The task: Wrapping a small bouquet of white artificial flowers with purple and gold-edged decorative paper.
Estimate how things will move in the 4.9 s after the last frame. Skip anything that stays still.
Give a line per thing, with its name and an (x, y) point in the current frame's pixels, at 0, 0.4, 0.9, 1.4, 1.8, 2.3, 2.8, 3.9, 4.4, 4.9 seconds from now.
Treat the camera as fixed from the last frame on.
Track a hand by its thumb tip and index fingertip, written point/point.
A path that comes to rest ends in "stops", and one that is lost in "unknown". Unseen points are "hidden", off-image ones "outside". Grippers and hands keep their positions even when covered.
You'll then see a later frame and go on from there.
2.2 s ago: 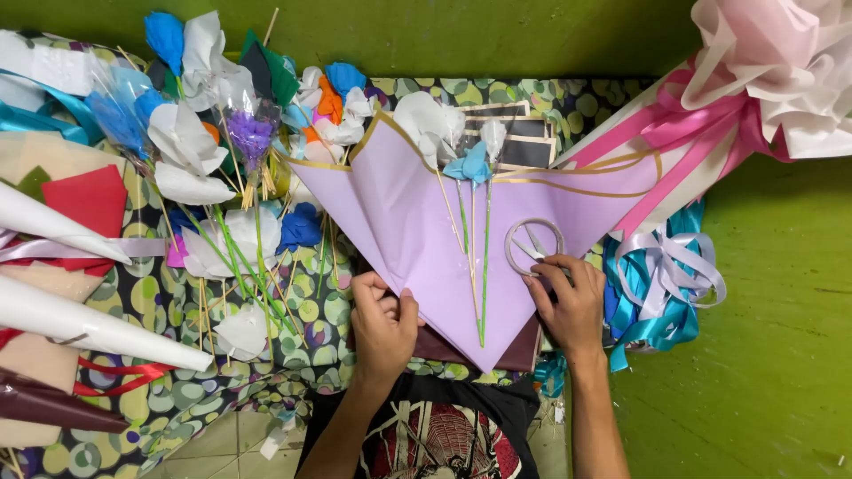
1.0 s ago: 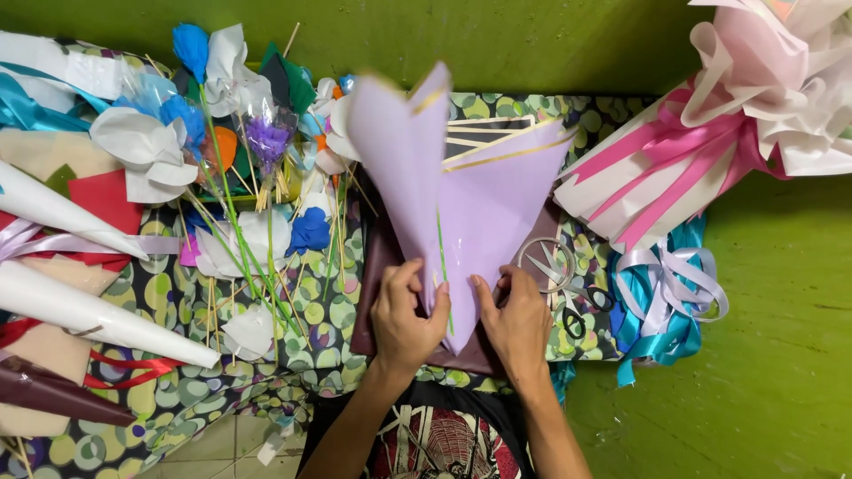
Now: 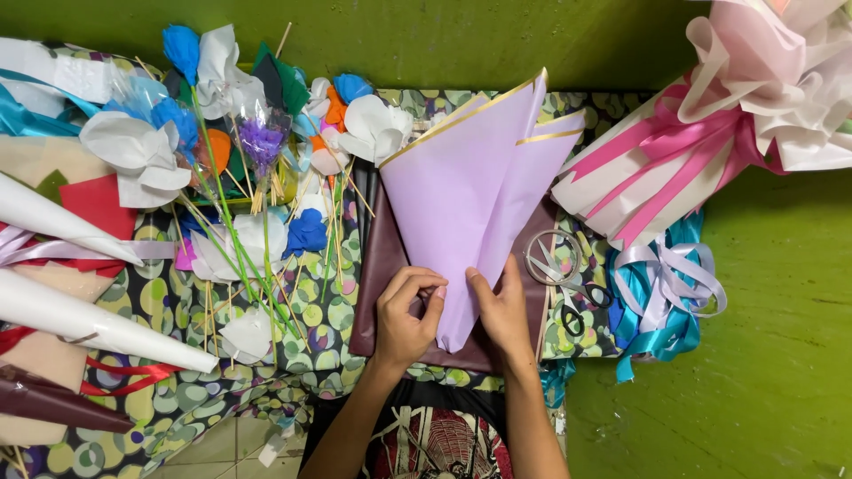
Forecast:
bouquet of white flowers in purple gold-edged paper: (463, 206) (469, 197) (468, 196) (468, 195) (471, 199) (430, 212) (456, 204) (431, 198) (430, 185) (438, 195)
left hand: (441, 286)/(445, 284) (457, 277)/(388, 243) (456, 266)/(361, 240) (441, 260)/(376, 237) (452, 275)/(389, 243) (456, 300)/(428, 257) (409, 289)/(400, 243) (431, 276)/(394, 267) (467, 239)/(413, 196) (432, 217)/(407, 185)
right hand: (470, 269)/(484, 256) (456, 274)/(493, 246) (468, 278)/(503, 269) (470, 289)/(495, 270) (498, 279)/(528, 262) (438, 332)/(466, 285) (508, 285)/(516, 255) (450, 299)/(488, 253) (448, 302)/(457, 259) (458, 307)/(483, 257)

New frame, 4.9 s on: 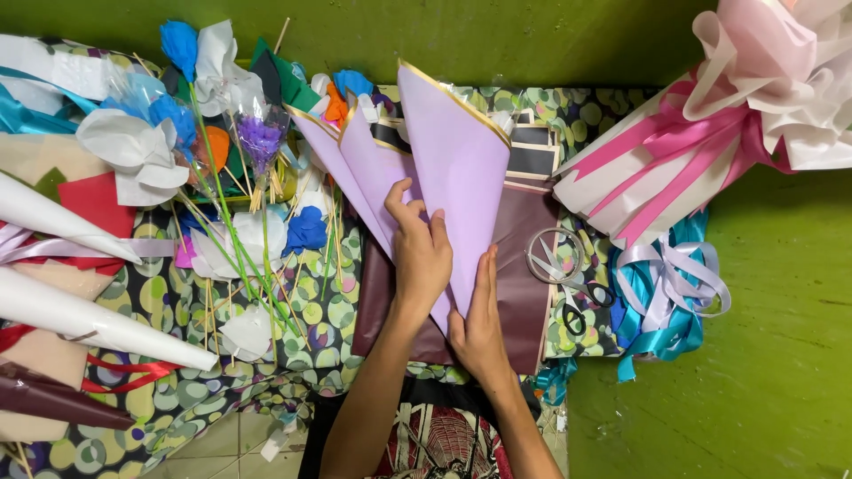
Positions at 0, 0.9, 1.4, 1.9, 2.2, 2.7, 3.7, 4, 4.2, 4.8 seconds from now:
bouquet of white flowers in purple gold-edged paper: (439, 193) (434, 202) (435, 201) (446, 207) (446, 205) (446, 205) (443, 194) (454, 185) stops
left hand: (434, 215)/(408, 183) (443, 228)/(415, 206) (456, 224)/(407, 197) (447, 227)/(420, 198) (453, 228)/(435, 199) (435, 250)/(414, 237) (447, 292)/(386, 251) (481, 332)/(444, 252) (471, 342)/(447, 250) (480, 298)/(413, 239)
right hand: (460, 306)/(485, 256) (442, 300)/(498, 240) (435, 303)/(492, 234) (446, 303)/(484, 251) (447, 302)/(485, 251) (448, 301)/(491, 248) (434, 301)/(508, 227) (432, 321)/(501, 242) (438, 348)/(495, 247) (430, 307)/(474, 263)

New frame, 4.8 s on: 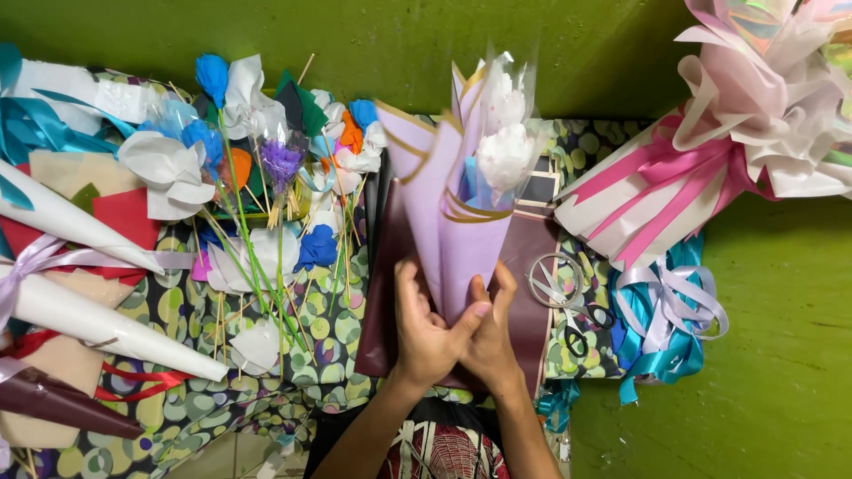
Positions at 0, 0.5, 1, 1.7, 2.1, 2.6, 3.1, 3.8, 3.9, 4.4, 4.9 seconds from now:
bouquet of white flowers in purple gold-edged paper: (463, 206) (458, 218) (474, 243) (473, 256) (470, 252) (469, 262) (462, 257) (462, 249) (467, 249) (496, 222) (502, 231)
left hand: (484, 310)/(421, 253) (413, 241)/(401, 199) (473, 299)/(433, 232) (452, 290)/(431, 236) (453, 285)/(431, 230) (446, 312)/(440, 251) (443, 304)/(439, 247) (449, 296)/(437, 235) (457, 292)/(434, 231) (428, 265)/(409, 194) (451, 279)/(451, 254)
right hand: (436, 321)/(479, 277) (477, 319)/(518, 275) (487, 284)/(525, 229) (555, 293)/(488, 250) (494, 305)/(465, 248) (510, 285)/(473, 264) (495, 281)/(488, 264) (524, 285)/(476, 243) (503, 307)/(466, 267) (449, 357)/(447, 330) (488, 376)/(482, 308)

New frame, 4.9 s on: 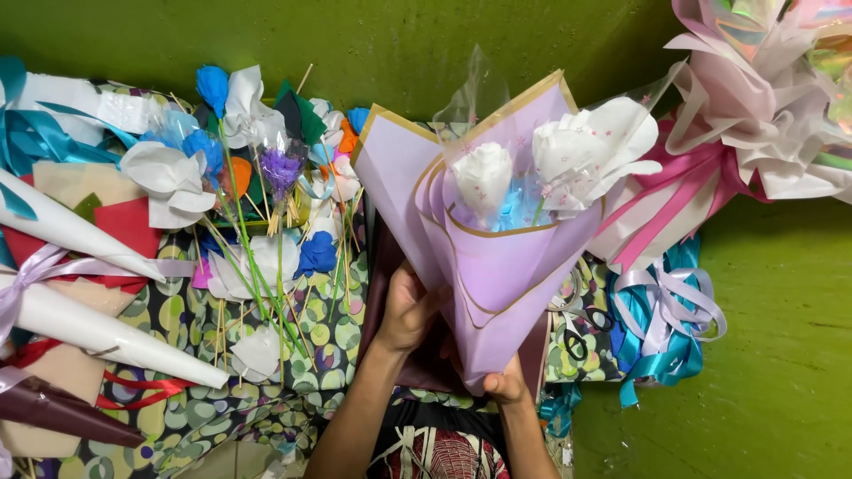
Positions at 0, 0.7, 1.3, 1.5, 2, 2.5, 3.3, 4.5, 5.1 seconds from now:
bouquet of white flowers in purple gold-edged paper: (499, 237) (476, 244) (448, 250) (449, 250) (465, 238) (511, 212) (524, 217) (454, 228) (471, 242)
left hand: (449, 284)/(449, 259) (464, 288)/(452, 256) (452, 300)/(456, 258) (450, 311)/(461, 262) (446, 322)/(471, 266) (460, 279)/(478, 257) (503, 298)/(487, 282) (446, 326)/(453, 265) (461, 339)/(470, 278)
right hand: (487, 380)/(481, 313) (489, 367)/(490, 319) (507, 324)/(511, 294) (500, 314)/(502, 295) (484, 307)/(490, 305) (458, 324)/(485, 287) (478, 300)/(526, 282) (462, 341)/(477, 288) (514, 300)/(528, 288)

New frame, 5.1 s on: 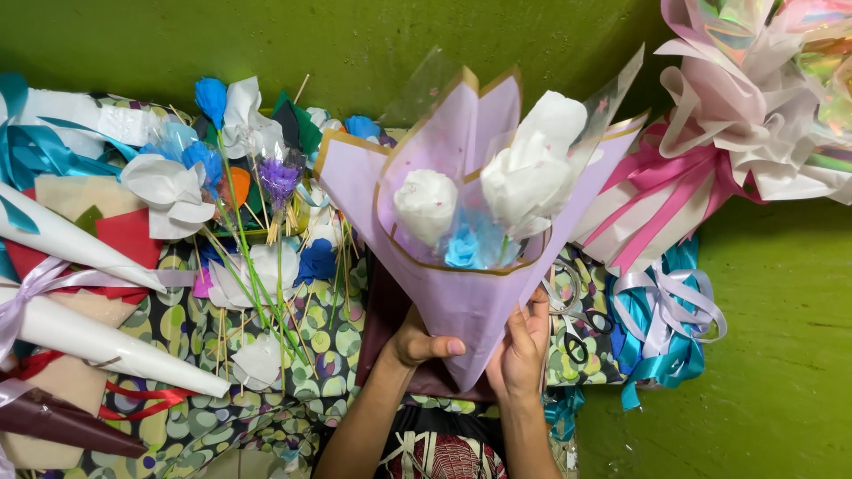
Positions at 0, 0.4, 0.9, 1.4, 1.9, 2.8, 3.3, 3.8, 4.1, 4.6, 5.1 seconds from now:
bouquet of white flowers in purple gold-edged paper: (469, 246) (466, 246) (480, 249) (495, 244) (499, 232) (501, 232) (491, 225) (478, 207) (469, 217) (472, 225) (486, 213)
left hand: (460, 343)/(468, 282) (454, 356)/(472, 295) (482, 350)/(487, 316) (488, 332)/(488, 287) (468, 295)/(482, 268) (494, 325)/(471, 255) (493, 313)/(462, 248) (484, 295)/(450, 234) (472, 300)/(477, 269) (480, 291)/(475, 245) (487, 310)/(500, 257)
right hand: (513, 304)/(527, 291) (511, 306)/(528, 299) (489, 300)/(507, 274) (485, 296)/(500, 275) (479, 290)/(492, 273) (488, 303)/(506, 283) (482, 306)/(492, 286) (452, 332)/(474, 279) (464, 333)/(476, 288) (446, 340)/(463, 304) (448, 327)/(458, 327)

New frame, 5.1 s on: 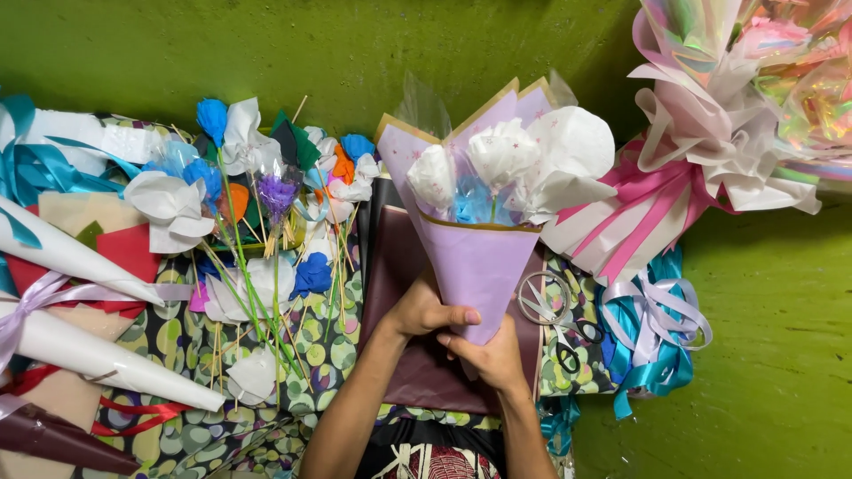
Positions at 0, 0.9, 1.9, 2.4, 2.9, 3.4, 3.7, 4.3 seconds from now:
bouquet of white flowers in purple gold-edged paper: (477, 226) (467, 207) (466, 233) (464, 224) (468, 222) (456, 201) (446, 205) (447, 190)
left hand: (479, 318)/(490, 268) (488, 302)/(494, 269) (464, 330)/(488, 280) (469, 306)/(459, 264) (488, 313)/(475, 272) (470, 282)/(455, 247) (470, 293)/(453, 255) (479, 288)/(469, 259)
right hand: (442, 338)/(452, 337) (429, 347)/(462, 302) (521, 235)/(528, 207) (546, 226)/(550, 222) (541, 231)/(552, 231) (432, 326)/(450, 288) (428, 326)/(447, 303) (423, 345)/(441, 336)

